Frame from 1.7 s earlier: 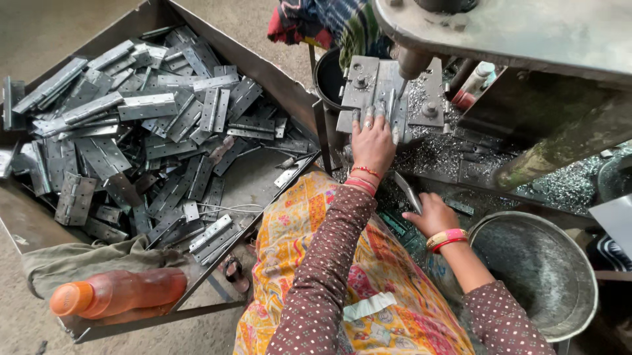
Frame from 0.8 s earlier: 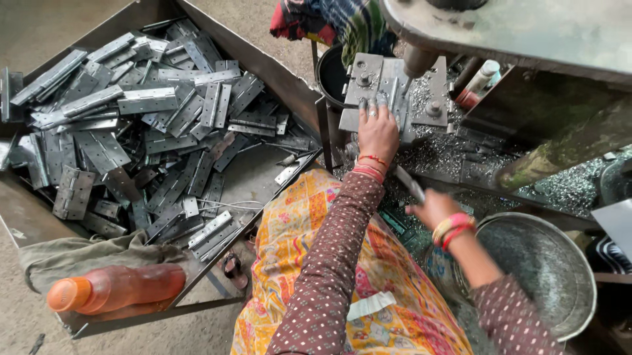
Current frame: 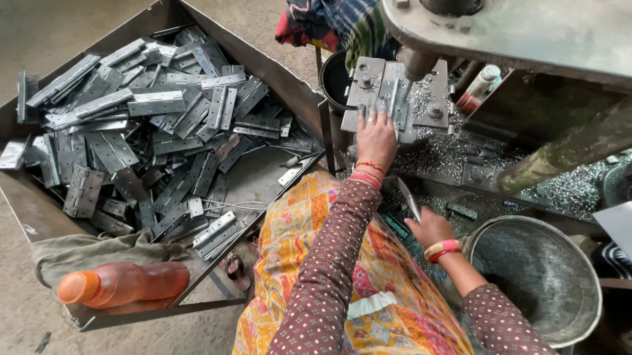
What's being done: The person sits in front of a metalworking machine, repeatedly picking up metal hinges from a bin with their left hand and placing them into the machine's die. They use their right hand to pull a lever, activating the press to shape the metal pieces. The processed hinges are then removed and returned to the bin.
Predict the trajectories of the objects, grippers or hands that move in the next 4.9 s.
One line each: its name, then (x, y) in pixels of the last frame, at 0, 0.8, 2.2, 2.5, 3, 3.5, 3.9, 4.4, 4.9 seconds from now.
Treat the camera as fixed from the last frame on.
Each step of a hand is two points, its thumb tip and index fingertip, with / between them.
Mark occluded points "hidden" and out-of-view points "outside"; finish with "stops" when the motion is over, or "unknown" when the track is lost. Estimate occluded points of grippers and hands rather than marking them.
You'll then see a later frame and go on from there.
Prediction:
metal lever handle: (409, 198) (408, 184) (427, 195) (436, 194) (431, 193) (412, 194) (409, 190) (406, 188) (408, 201)
steel hinge: (394, 97) (393, 90) (389, 86) (389, 86) (389, 86) (389, 86) (390, 86) (388, 77) (392, 79)
steel hinge: (205, 175) (205, 175) (205, 175) (203, 166) (221, 162) (362, 122) (388, 128) (386, 117) (391, 120)
left hand: (388, 131)/(386, 123) (386, 116)/(385, 109) (209, 174)/(201, 163) (209, 172)/(198, 159) (212, 171)/(203, 158) (362, 128)/(349, 118) (387, 150)/(383, 140) (383, 139)/(381, 129) (384, 142)/(383, 134)
right hand: (406, 225)/(421, 224) (407, 213)/(430, 214) (428, 217)/(452, 226) (437, 217)/(461, 230) (429, 213)/(452, 221) (410, 216)/(430, 218) (405, 215)/(428, 213) (407, 214)/(428, 210) (405, 222)/(425, 219)

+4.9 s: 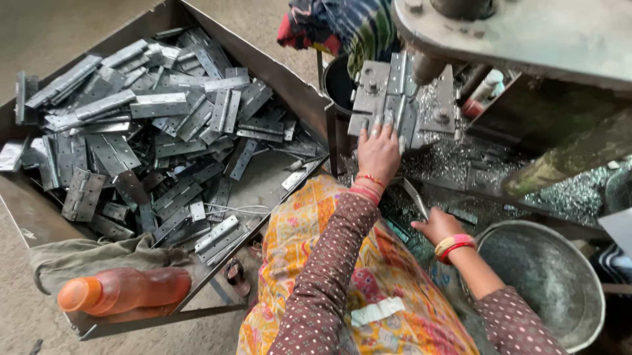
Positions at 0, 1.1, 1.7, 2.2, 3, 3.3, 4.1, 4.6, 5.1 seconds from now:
metal lever handle: (416, 198) (416, 198) (413, 185) (425, 191) (425, 191) (415, 197) stops
steel hinge: (399, 116) (400, 99) (397, 88) (408, 152) (403, 121) (406, 111) (405, 115) (402, 102) (404, 87)
left hand: (393, 138)/(392, 130) (394, 127)/(394, 119) (395, 118)/(391, 114) (413, 157)/(411, 153) (409, 143)/(395, 132) (402, 132)/(395, 120) (395, 141)/(393, 133) (394, 128)/(393, 120) (398, 127)/(397, 118)
right hand: (413, 219)/(432, 216) (412, 223)/(433, 218) (416, 198)/(432, 203) (447, 176)/(465, 171) (430, 181)/(447, 178) (410, 218)/(430, 211) (416, 216)/(433, 210) stops

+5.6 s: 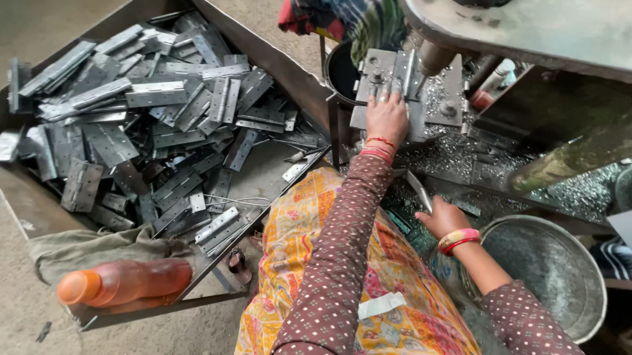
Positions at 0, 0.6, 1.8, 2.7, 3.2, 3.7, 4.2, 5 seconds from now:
steel hinge: (408, 76) (409, 74) (409, 74) (418, 58) hidden hidden hidden hidden
steel hinge: (240, 149) (240, 149) (369, 116) (409, 106) (404, 101) (406, 89) (408, 79) (406, 81)
left hand: (400, 106)/(398, 102) (402, 121)/(401, 116) (376, 146)/(382, 128) (402, 139)/(401, 132) (398, 126)/(396, 118) (403, 119)/(401, 112) (400, 104)/(399, 100) (399, 108)/(398, 106)

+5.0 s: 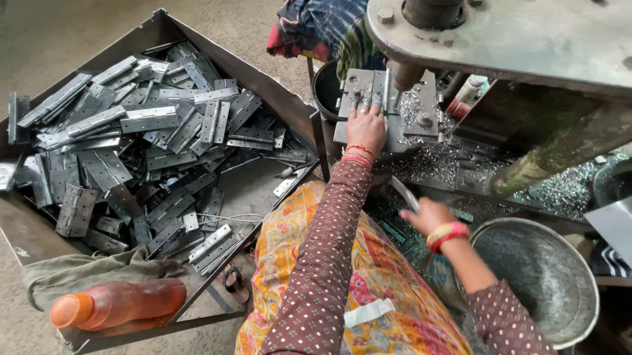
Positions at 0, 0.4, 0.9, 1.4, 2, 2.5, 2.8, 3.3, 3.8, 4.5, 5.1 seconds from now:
metal lever handle: (405, 193) (420, 198) (420, 198) (420, 198) (409, 195) (408, 196) (404, 207) (406, 204) (404, 198) (425, 196) (413, 188)
steel hinge: (385, 93) (396, 149) (368, 129) (390, 129) (387, 120) (387, 111) (386, 102) (387, 89) stops
steel hinge: (214, 122) (214, 122) (214, 122) (214, 122) (214, 122) (214, 122) (214, 122) (214, 122) (214, 122) (214, 122) (262, 111)
left hand: (381, 118)/(380, 117) (395, 170)/(394, 162) (395, 135)/(397, 121) (394, 150)/(385, 137) (382, 142)/(381, 134) (384, 137)/(383, 133) (387, 132)/(385, 127) (384, 120)/(383, 117) (382, 119)/(381, 115) (237, 125)/(213, 112) (258, 131)/(253, 124)
right hand: (402, 213)/(422, 211) (441, 174)/(457, 170) (439, 177)/(459, 171) (431, 180)/(447, 175) (406, 223)/(428, 208) (408, 220)/(428, 210) (406, 225)/(422, 220) (405, 219)/(424, 217) (405, 220)/(420, 216) (425, 219)/(447, 217) (412, 208)/(434, 206)

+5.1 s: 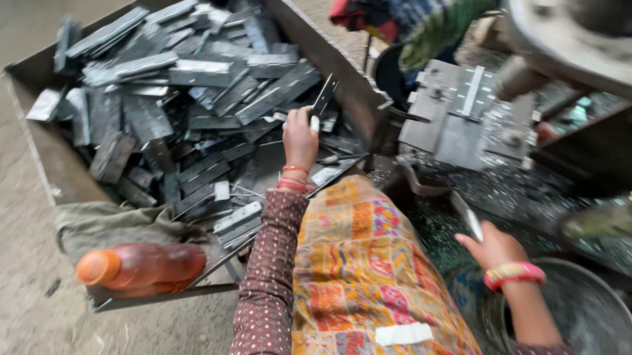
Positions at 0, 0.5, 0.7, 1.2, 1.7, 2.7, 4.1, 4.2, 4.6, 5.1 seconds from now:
metal lever handle: (466, 215) (461, 220) (461, 221) (454, 223) (457, 217) (449, 230) (457, 221) (467, 215) (472, 224) (472, 224)
steel hinge: (472, 93) (472, 93) (472, 93) (486, 83) (484, 76) hidden hidden hidden hidden hidden
steel hinge: (324, 98) (447, 154) (460, 164) (467, 132) (468, 118) (463, 128) (469, 106) (469, 123) (488, 195) (440, 143)
left hand: (314, 118)/(311, 109) (446, 176)/(431, 153) (462, 192)/(447, 174) (449, 167)/(449, 156) (455, 150)/(452, 140) (452, 155)/(448, 147) (454, 136)/(452, 131) (458, 155)/(454, 149) (473, 199)/(473, 195) (443, 164)/(435, 144)
right hand: (459, 236)/(482, 239) (453, 245)/(477, 242) (452, 244)/(476, 240) (446, 252)/(464, 251) (448, 246)/(469, 247) (444, 250)/(459, 252) (451, 236)/(473, 237) (476, 216)/(500, 212) (504, 211)/(535, 208) (505, 214)/(530, 209)

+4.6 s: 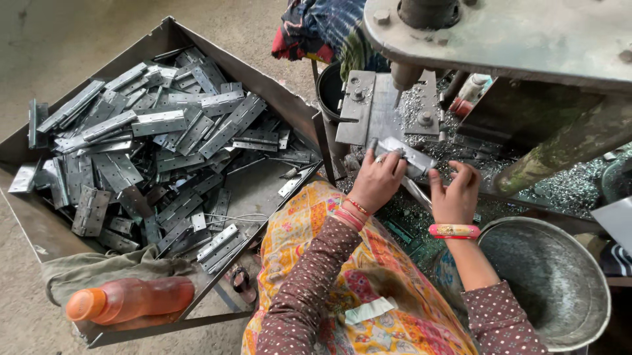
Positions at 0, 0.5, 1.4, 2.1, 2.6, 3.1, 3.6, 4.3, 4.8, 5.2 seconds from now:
metal lever handle: (418, 193) (418, 193) (418, 193) (407, 206) (408, 204) (410, 199) (424, 192) (438, 196) (417, 188) (414, 194)
steel hinge: (407, 158) (369, 127) (385, 118) (385, 112) (389, 98) (392, 82) (385, 83) stops
steel hinge: (218, 139) (218, 139) (218, 139) (218, 139) (218, 139) (218, 139) (218, 139) (231, 125) (285, 109) (388, 136)
left hand: (401, 166)/(399, 162) (378, 144)/(368, 130) (384, 144)/(380, 133) (384, 134)/(382, 126) (389, 124)/(387, 116) (388, 116)/(387, 110) (277, 135)/(276, 116) (220, 136)/(214, 118) (274, 110)/(263, 94) (400, 159)/(386, 148)
right hand: (430, 170)/(455, 161) (431, 172)/(452, 164) (416, 186)/(434, 180) (406, 226)/(422, 220) (406, 221)/(423, 218) (409, 222)/(427, 217) (421, 215)/(444, 214) (432, 218)/(451, 217) (414, 210)/(436, 207) (409, 219)/(431, 210)

